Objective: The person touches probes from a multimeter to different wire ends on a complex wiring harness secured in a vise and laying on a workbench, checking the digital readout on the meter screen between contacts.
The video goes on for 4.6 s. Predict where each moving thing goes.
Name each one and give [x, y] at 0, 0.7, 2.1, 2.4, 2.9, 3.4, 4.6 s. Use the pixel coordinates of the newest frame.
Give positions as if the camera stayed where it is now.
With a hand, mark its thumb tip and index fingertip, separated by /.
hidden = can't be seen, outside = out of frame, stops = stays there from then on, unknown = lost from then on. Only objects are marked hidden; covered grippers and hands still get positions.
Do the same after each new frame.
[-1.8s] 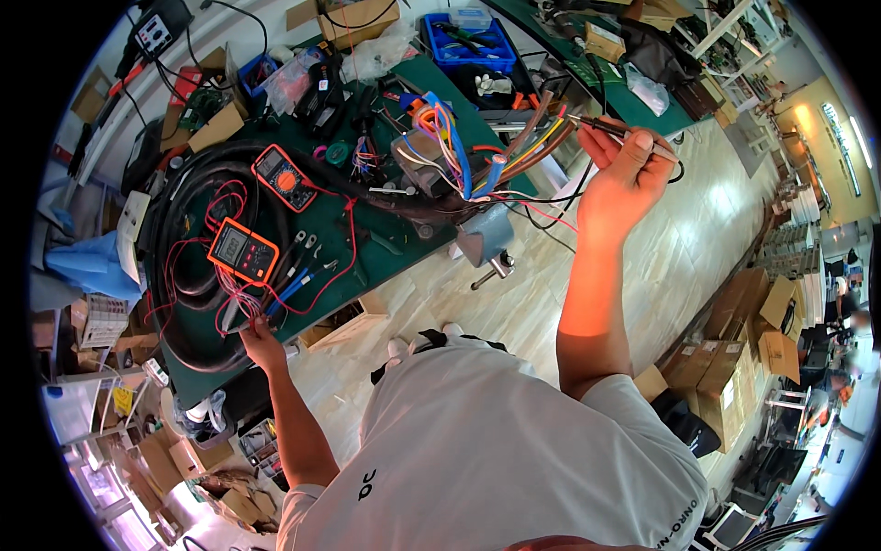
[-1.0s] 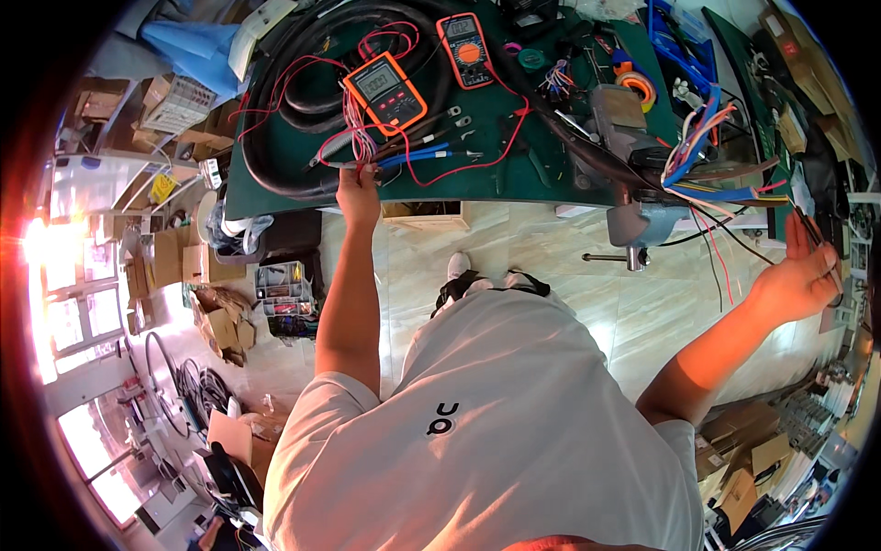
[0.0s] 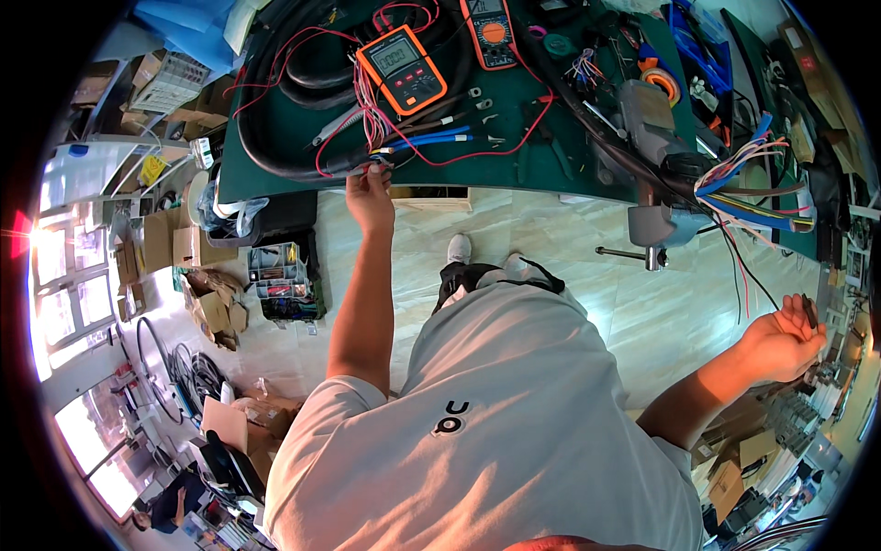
black multimeter probe: [812, 320] [804, 316] [806, 292] [779, 376] [576, 196] [554, 151] [534, 130]
red multimeter probe: [352, 169] [351, 167] [356, 164] [357, 177] [551, 204] [525, 158] [512, 138]
left hand: [374, 165]/[375, 165] [366, 163]/[367, 165] [369, 159]/[369, 164] [386, 175]/[384, 175] [535, 234]/[530, 206] [392, 119]/[379, 114] [384, 128]/[371, 123]
right hand: [819, 340]/[815, 315] [813, 325]/[816, 316] [811, 285]/[805, 268] [782, 367]/[760, 343] [558, 190]/[547, 192] [545, 134]/[530, 146] [524, 112]/[514, 127]

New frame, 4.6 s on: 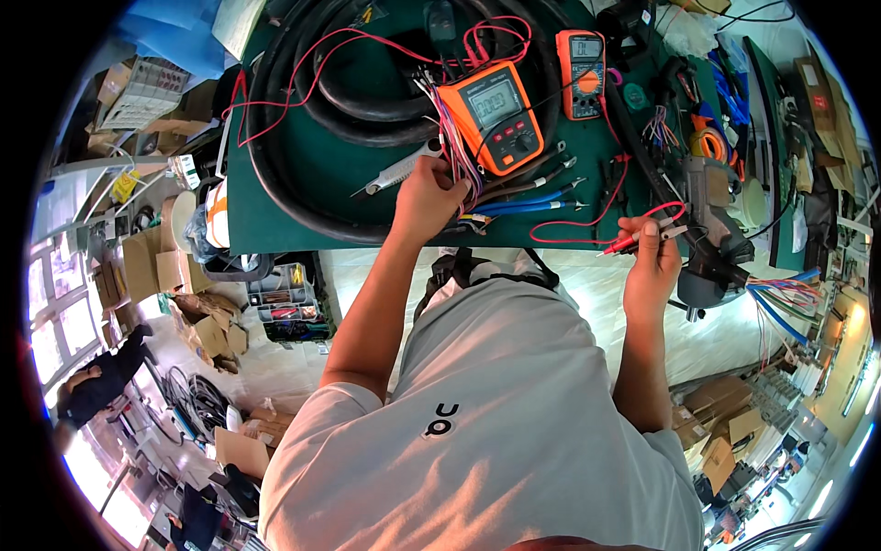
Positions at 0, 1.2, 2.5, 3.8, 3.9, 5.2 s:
black multimeter probe: [655, 238] [632, 242] [577, 207] [564, 230] [564, 230] [567, 216]
red multimeter probe: [633, 240] [612, 246] [563, 223] [554, 229] [554, 229] [558, 217]
bundle of thin pink and white wires: [456, 145] [457, 152] [489, 161] [512, 149] stops
left hand: [461, 179]/[440, 168] [392, 82]/[394, 82] [467, 176]/[467, 170] [509, 176]/[490, 151] [508, 175]/[493, 149] [518, 190]/[504, 165]
right hand: [653, 222]/[631, 223] [622, 229]/[604, 230] [563, 209]/[552, 209] [537, 227]/[531, 233] [538, 227]/[532, 233] [545, 214]/[540, 225]

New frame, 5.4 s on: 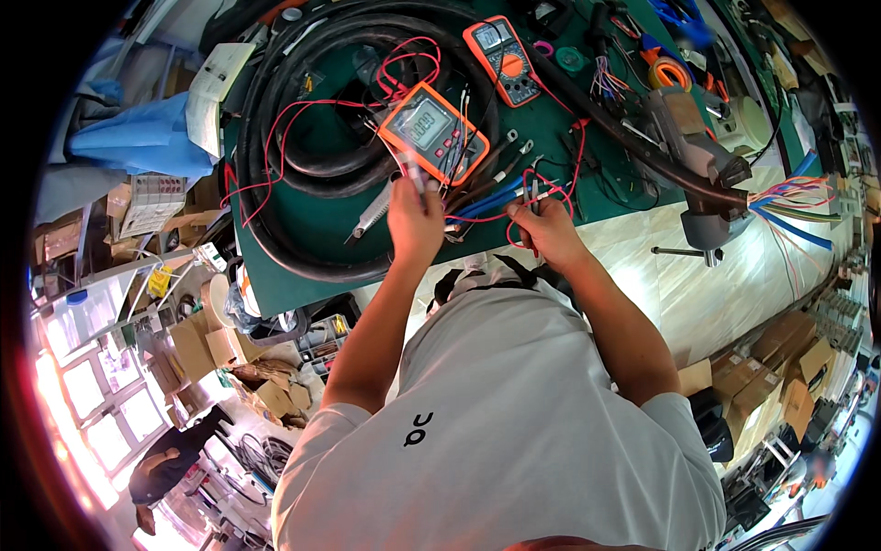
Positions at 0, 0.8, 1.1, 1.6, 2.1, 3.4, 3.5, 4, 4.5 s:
black multimeter probe: [534, 201] [535, 198] [537, 190] [538, 184] [539, 181] hidden hidden [634, 189] [618, 199]
red multimeter probe: [527, 207] [528, 204] [530, 200] [531, 195] [532, 205] [519, 216] [518, 217] [603, 202] [582, 182]
bundle of thin pink and white wires: [420, 176] [395, 166] [390, 160] [366, 204] [373, 213] [430, 174] [431, 170] [448, 163] [448, 163]
left hand: [433, 184]/[425, 185] [418, 170]/[399, 171] [404, 159]/[413, 168] [373, 188]/[389, 192] [347, 196]/[360, 199] [526, 161]/[519, 148] [528, 157]/[519, 146] [538, 177]/[545, 165] [547, 175]/[548, 173]
right hand: [511, 207]/[513, 217] [511, 203]/[513, 212] [514, 199]/[515, 207] [517, 191]/[518, 198] [517, 177]/[517, 185] [506, 175]/[505, 186] [506, 179]/[505, 191] [637, 174]/[603, 182] [625, 181]/[591, 180]

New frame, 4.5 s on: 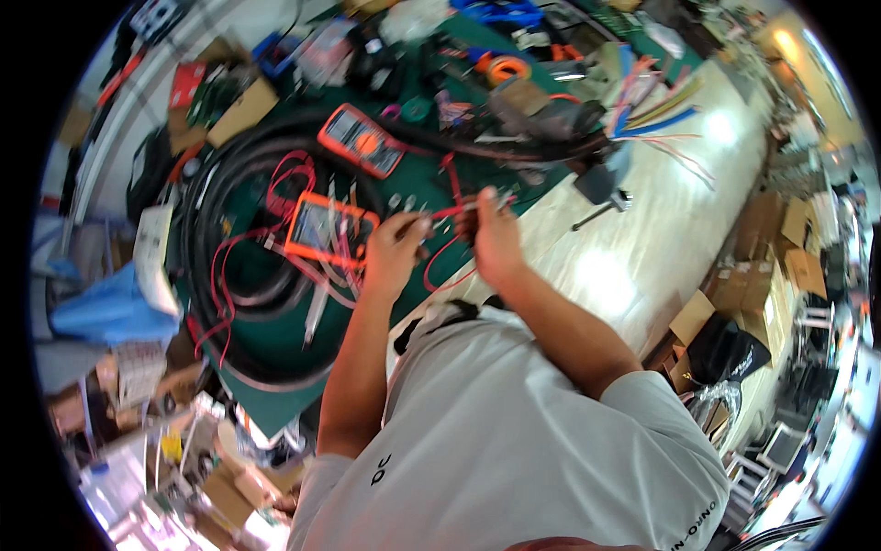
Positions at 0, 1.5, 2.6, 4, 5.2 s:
black multimeter probe: [496, 207] [717, 77] [731, 88] [710, 69] hidden
red multimeter probe: [457, 211] [416, 208] [414, 220] [419, 206] [423, 202]
left hand: [424, 221]/[428, 219] [385, 205]/[385, 214] [386, 223]/[382, 229] [388, 207]/[389, 214] [398, 203]/[395, 212]
right hand: [491, 188]/[466, 204] [716, 68]/[701, 65] [743, 91]/[718, 80] [717, 60]/[696, 62] [742, 83]/[741, 78]

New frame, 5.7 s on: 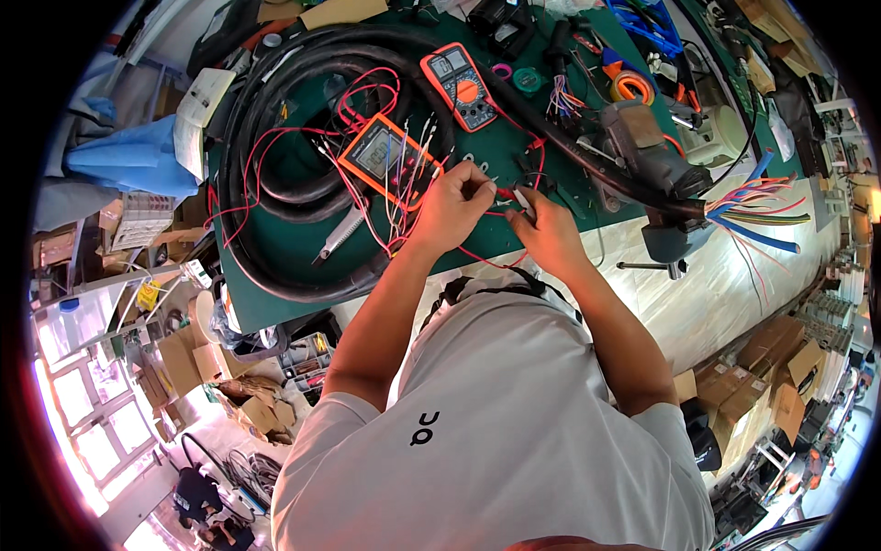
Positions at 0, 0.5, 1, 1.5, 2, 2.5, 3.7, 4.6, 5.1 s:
black multimeter probe: [524, 204] [542, 201] [480, 221] [481, 219] [480, 212] [480, 205] [485, 193] [508, 169] [510, 166]
red multimeter probe: [507, 194] [525, 193] [466, 217] [470, 216] [469, 210] [470, 204] [472, 193] [486, 164] [490, 162]
bundle of thin pink and white wires: [399, 186] [399, 186] [389, 184] [381, 178] [365, 178] [359, 178] [372, 171] [393, 172] [391, 173]
left hand: [492, 188]/[486, 193] [457, 225]/[455, 223] [430, 210]/[426, 203] [418, 200]/[411, 189] [392, 185]/[393, 184] [384, 184]/[385, 189] [395, 157]/[396, 159] [448, 176]/[462, 164] [466, 157]/[481, 147]
right hand: [516, 210]/[519, 190] [523, 205]/[529, 207] [474, 223]/[477, 215] [475, 222]/[481, 216] [473, 216]/[480, 214] [472, 211]/[480, 208] [472, 199]/[475, 204] [487, 170]/[488, 179] [492, 169]/[496, 182]

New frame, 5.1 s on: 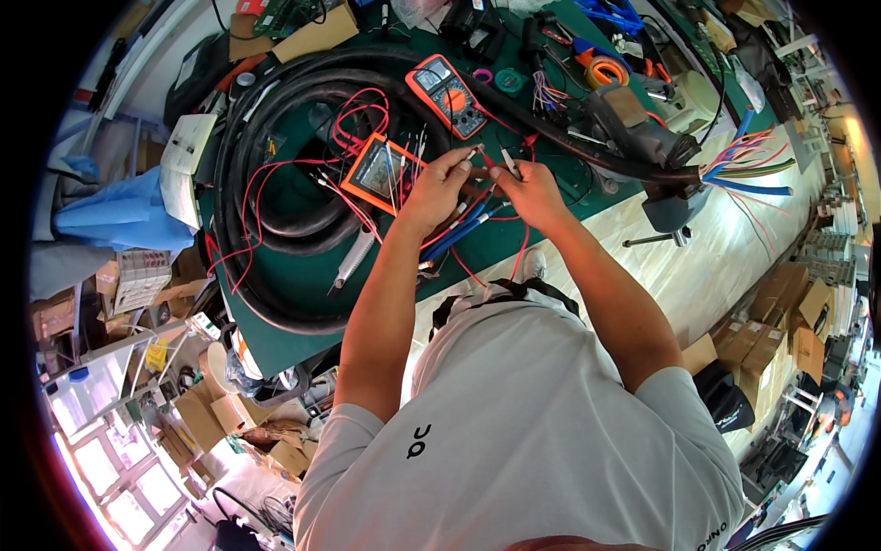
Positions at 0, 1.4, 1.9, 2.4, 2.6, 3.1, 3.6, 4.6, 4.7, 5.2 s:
black multimeter probe: [511, 165] [835, 239] [807, 158] [805, 145] [804, 145] [802, 142] [828, 210] [477, 227] stops
red multimeter probe: [491, 165] [487, 174] [481, 175] [480, 174] [479, 174] [480, 175] [481, 171] [471, 212] stops
left hand: [468, 163]/[479, 151] [461, 151]/[457, 161] [453, 150]/[452, 160] [450, 150]/[449, 160] [451, 152]/[450, 161] [451, 151]/[450, 160] [456, 149]/[455, 157] [460, 200]/[469, 193] [459, 204]/[467, 195] [439, 208]/[446, 202]
right hand: [495, 171]/[499, 183] [855, 258]/[834, 213] [808, 140]/[794, 133] [800, 126]/[787, 121] [799, 125]/[786, 121] [796, 124]/[784, 121] [854, 217]/[841, 171] [479, 230]/[474, 202] stops

